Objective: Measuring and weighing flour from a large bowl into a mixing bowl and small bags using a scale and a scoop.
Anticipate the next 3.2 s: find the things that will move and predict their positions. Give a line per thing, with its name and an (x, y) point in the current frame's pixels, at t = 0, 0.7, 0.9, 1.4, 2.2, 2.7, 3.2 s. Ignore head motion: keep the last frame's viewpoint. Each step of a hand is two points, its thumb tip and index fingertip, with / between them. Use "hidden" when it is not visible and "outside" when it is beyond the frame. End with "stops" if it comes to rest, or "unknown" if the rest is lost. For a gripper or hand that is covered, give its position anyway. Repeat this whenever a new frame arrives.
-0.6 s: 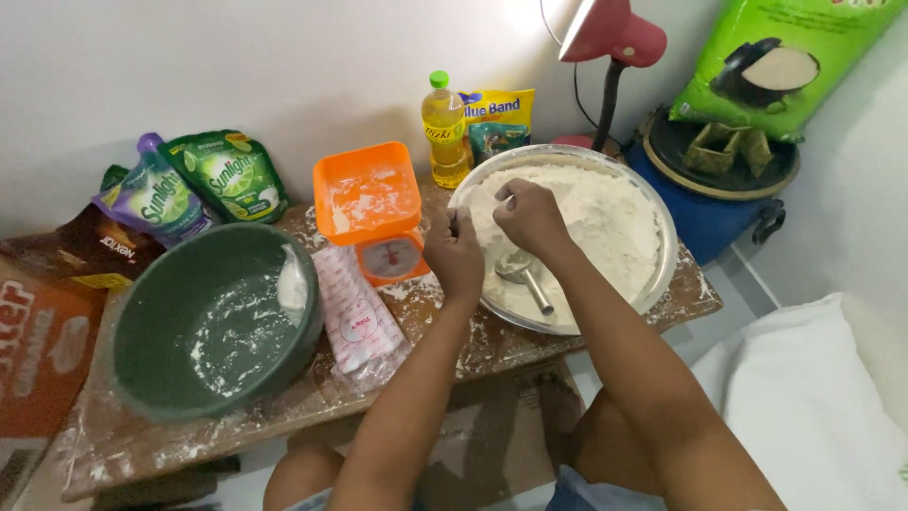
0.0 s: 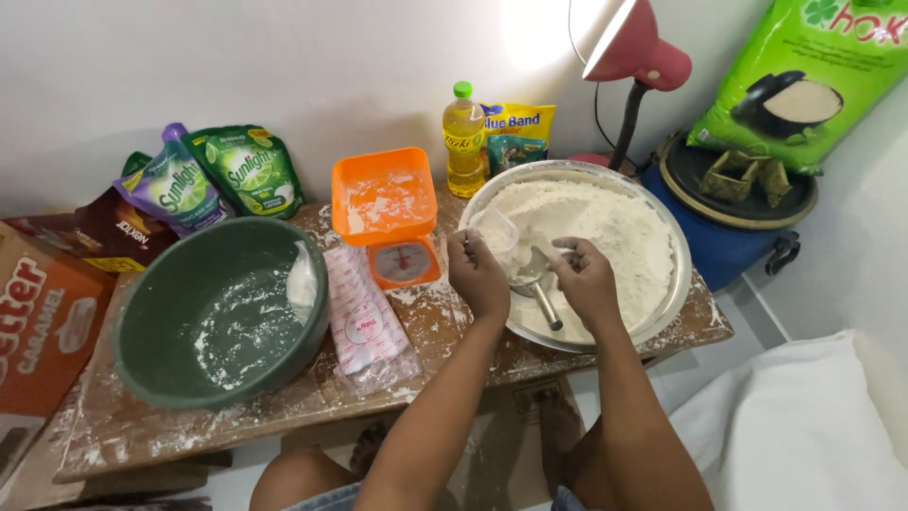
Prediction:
metal flour scoop: (535, 285) (535, 285) (535, 285) (535, 285) (535, 285) (537, 276) (540, 254)
left hand: (470, 233)/(474, 236) (492, 239)/(470, 240) (482, 244)/(473, 235) (516, 253)/(508, 243) (500, 252)/(505, 251) (494, 251)/(497, 250) (494, 249)/(498, 254)
right hand: (554, 257)/(555, 244) (522, 228)/(522, 238) (515, 227)/(516, 235) (526, 223)/(525, 235) (537, 226)/(531, 237) (546, 326)/(540, 315) (541, 237)/(542, 255)

